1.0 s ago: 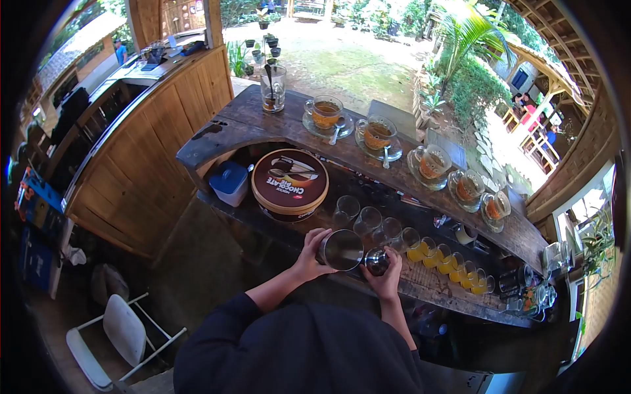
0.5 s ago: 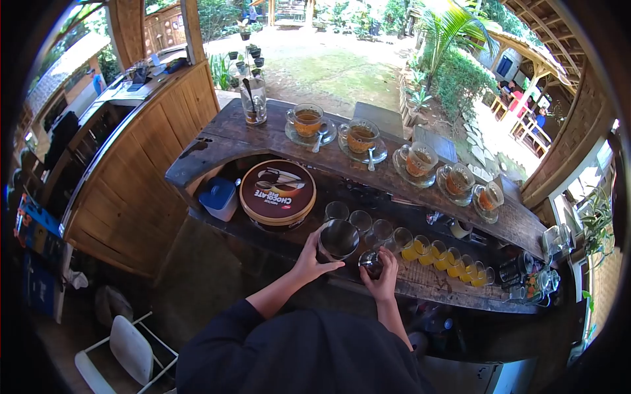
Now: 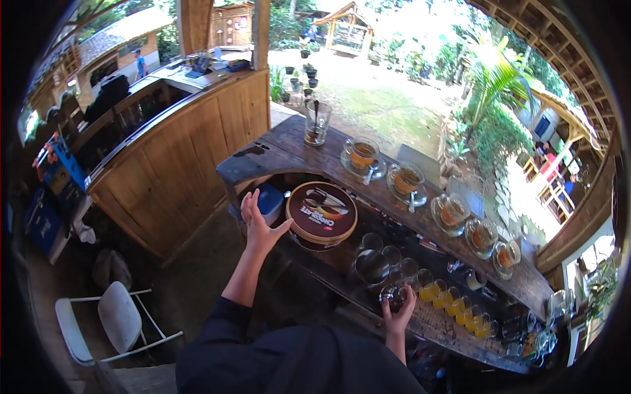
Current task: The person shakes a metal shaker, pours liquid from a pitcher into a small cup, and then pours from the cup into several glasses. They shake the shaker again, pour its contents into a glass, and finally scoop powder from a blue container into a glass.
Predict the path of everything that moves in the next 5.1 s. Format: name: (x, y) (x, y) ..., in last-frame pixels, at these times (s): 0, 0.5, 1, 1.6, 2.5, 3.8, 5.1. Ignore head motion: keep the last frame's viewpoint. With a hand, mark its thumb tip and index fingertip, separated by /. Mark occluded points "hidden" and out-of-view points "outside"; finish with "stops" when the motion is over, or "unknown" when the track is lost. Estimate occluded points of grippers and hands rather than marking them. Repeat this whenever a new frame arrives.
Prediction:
translucent plastic powder container: (268, 208) (266, 206) (273, 253) (318, 272) (329, 261) (326, 265) (332, 273)
blue plastic container lid: (267, 199) (267, 200) (271, 247) (316, 268) (319, 261) (309, 264) (315, 265)
metal spoon: hidden hidden (298, 252) (340, 285) (340, 286) (328, 281) (388, 280)
left hand: (289, 223)/(255, 192) (276, 215)/(251, 191) (282, 267)/(251, 231) (316, 290)/(307, 248) (329, 281)/(306, 244) (315, 287)/(300, 245) (321, 286)/(307, 248)
right hand: (385, 301)/(408, 287) (387, 301)/(408, 288) (414, 318)/(423, 311) (334, 288)/(340, 275) (332, 281)/(337, 271) (328, 288)/(330, 280) (398, 297)/(401, 291)

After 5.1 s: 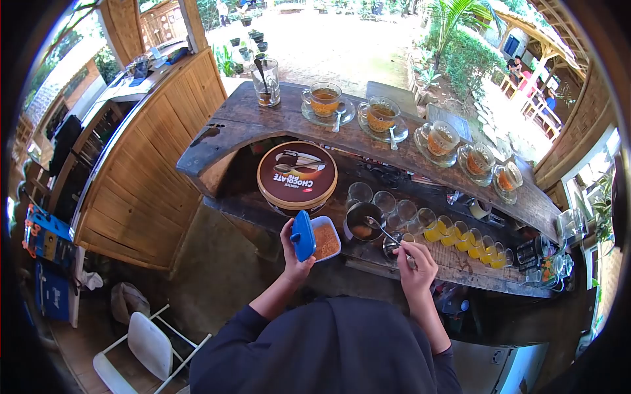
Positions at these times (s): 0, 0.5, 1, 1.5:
translucent plastic powder container: (323, 239) (320, 245) (319, 266) (324, 268)
blue plastic container lid: (303, 236) (297, 243) (295, 256) (318, 260)
metal spoon: (386, 234) (371, 233) (319, 271) hidden
left hand: (316, 258)/(290, 220) (309, 266)/(284, 224) (301, 281)/(290, 239) (313, 285)/(321, 249)
right hand: (402, 251)/(403, 244) (395, 254)/(397, 246) (326, 296)/(331, 253) (322, 291)/(340, 242)

